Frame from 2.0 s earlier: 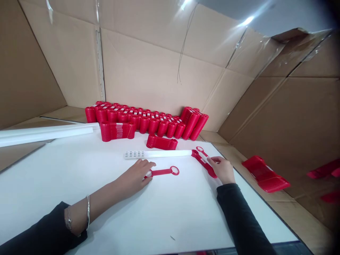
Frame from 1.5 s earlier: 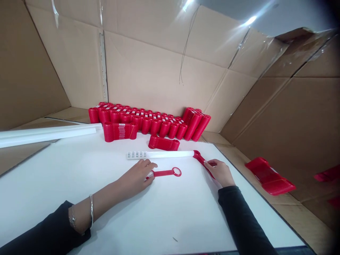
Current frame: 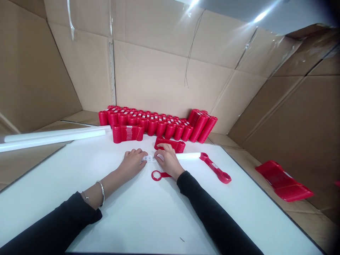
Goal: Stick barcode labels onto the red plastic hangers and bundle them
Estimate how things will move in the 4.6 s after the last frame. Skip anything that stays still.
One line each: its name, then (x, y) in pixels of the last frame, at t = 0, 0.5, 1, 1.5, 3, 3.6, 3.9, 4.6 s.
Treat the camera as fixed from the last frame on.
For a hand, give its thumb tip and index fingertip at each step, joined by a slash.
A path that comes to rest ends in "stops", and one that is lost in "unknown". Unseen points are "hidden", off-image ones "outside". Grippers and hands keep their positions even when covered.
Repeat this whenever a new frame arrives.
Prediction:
red plastic hanger: (168, 175) (168, 175) (169, 174) (168, 174) (171, 175) (215, 162) (212, 165) (214, 168)
rolled white barcode label sheet: (176, 156) (170, 157) (166, 157) stops
small barcode label: hidden (177, 162) (171, 173) (170, 174) (172, 176) (215, 162) hidden hidden
left hand: (145, 160)/(148, 158) (153, 168)/(159, 160) (162, 180)/(162, 186) (162, 181)/(165, 186) (163, 182)/(164, 186) (157, 175)/(166, 171) (156, 178)/(164, 177) (156, 178)/(162, 181)
right hand: (157, 157)/(154, 157) (179, 158)/(178, 162) (175, 169)/(173, 174) (174, 169)/(172, 175) (176, 167)/(177, 163) (209, 160)/(211, 163) (209, 161)/(212, 165) (212, 168)/(212, 167)

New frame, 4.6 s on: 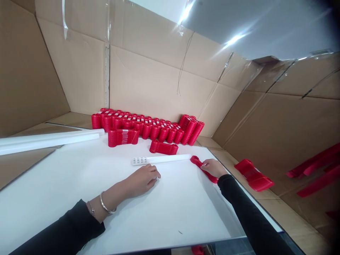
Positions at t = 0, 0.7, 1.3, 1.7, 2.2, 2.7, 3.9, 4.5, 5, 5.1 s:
small stack of red hangers: (164, 146) (163, 146) (164, 146) (164, 153) (162, 176) (162, 176) (164, 178) stops
rolled white barcode label sheet: (162, 159) (162, 159) (162, 159) (162, 159) (166, 160) (172, 160) (164, 160) stops
left hand: (155, 180)/(160, 182) (155, 180)/(160, 182) (155, 181)/(158, 184) (152, 163)/(153, 156) (148, 167)/(150, 161) (142, 163)/(144, 162) (162, 185)/(161, 182) (161, 185)/(161, 183) (162, 184)/(167, 180) (162, 184)/(168, 179)
right hand: (202, 167)/(202, 167) (166, 147)/(164, 143) (165, 147)/(164, 148) (166, 157)/(164, 158) (156, 161)/(153, 160) (148, 160)/(146, 161) (169, 167)/(170, 173) (168, 169)/(170, 174) stops

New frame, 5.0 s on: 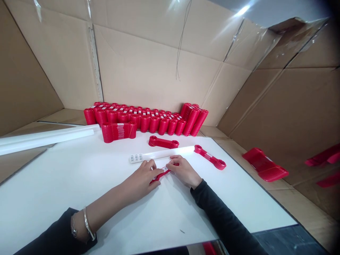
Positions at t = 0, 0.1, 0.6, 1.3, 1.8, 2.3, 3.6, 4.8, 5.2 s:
red plastic hanger: (163, 172) (163, 172) (163, 172) (162, 171) (196, 151) (208, 156) stops
small barcode label: (165, 169) (165, 169) (164, 170) (163, 170) (191, 161) (208, 155) stops
left hand: (160, 181)/(166, 175) (160, 181)/(167, 175) (161, 181)/(165, 179) (158, 179)/(163, 175) (157, 178)/(161, 162) (157, 178)/(160, 175) (156, 177)/(158, 174) (158, 179)/(158, 177) (158, 179)/(158, 177)
right hand: (167, 165)/(167, 169) (167, 165)/(167, 170) (166, 167)/(167, 170) (165, 169)/(162, 167) (191, 152)/(190, 150) (208, 154)/(208, 155) (143, 157)/(140, 159) (169, 162)/(168, 165) (169, 162)/(167, 166)

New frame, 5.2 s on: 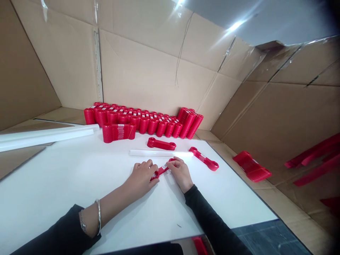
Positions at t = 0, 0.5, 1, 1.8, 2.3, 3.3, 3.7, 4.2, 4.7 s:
red plastic hanger: (162, 169) (162, 169) (163, 168) (175, 165) (205, 156) (201, 153) stops
small barcode label: (164, 166) (164, 167) (165, 167) (176, 164) (205, 156) (201, 153) stops
left hand: (157, 178)/(157, 176) (157, 178)/(157, 176) (157, 177)/(157, 176) (156, 178)/(161, 164) (157, 177)/(159, 174) (122, 131)/(115, 117) (117, 137)/(113, 125) (137, 146)/(138, 144) (139, 155)/(138, 153)
right hand: (167, 162)/(166, 166) (167, 163)/(165, 167) (163, 167)/(168, 165) (178, 163)/(176, 161) (202, 155)/(203, 157) (199, 155)/(196, 153) (198, 146)/(198, 140) (165, 158)/(159, 154) (152, 155)/(148, 152)

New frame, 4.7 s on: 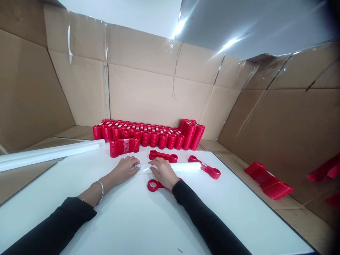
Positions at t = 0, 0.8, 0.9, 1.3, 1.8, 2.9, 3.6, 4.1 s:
small stack of red hangers: (162, 185) (162, 185) (167, 184) (166, 185) (165, 186) (166, 186) (168, 183) (169, 185)
red plastic hanger: (162, 183) (162, 183) (167, 182) (166, 183) (165, 184) (166, 184) (205, 164) (207, 167)
small barcode label: hidden (173, 171) (175, 174) (169, 182) (168, 182) (168, 182) hidden hidden
left hand: (140, 168)/(140, 167) (150, 174)/(152, 171) (156, 185)/(159, 183) (161, 192)/(164, 192) (162, 193)/(164, 191) (160, 191)/(165, 188) (158, 189)/(163, 181) (159, 188)/(161, 187)
right hand: (153, 168)/(149, 165) (174, 166)/(176, 169) (177, 171)/(178, 175) (172, 177)/(173, 182) (171, 177)/(172, 184) (171, 183)/(167, 180) (206, 162)/(207, 164) (207, 168)/(209, 169)

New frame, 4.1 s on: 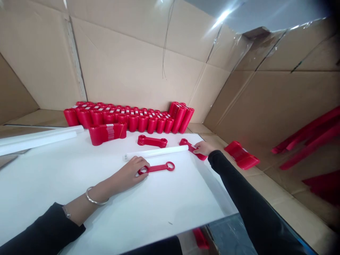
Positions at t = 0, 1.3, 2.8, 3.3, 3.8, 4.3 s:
red plastic hanger: (193, 147) (193, 139) stops
banded bundle of red hangers: (108, 132) (111, 131) (151, 136) (153, 138) (152, 140) (107, 117)
left hand: (147, 172)/(150, 170) (104, 136)/(96, 122) (147, 153)/(134, 137) (147, 154)/(133, 138) (146, 155)/(130, 135) (101, 124)/(76, 108)
right hand: (192, 148)/(194, 149) (171, 144)/(166, 142) (159, 143)/(158, 150) (156, 149)/(154, 155) (154, 151)/(152, 154) (156, 150)/(156, 144)

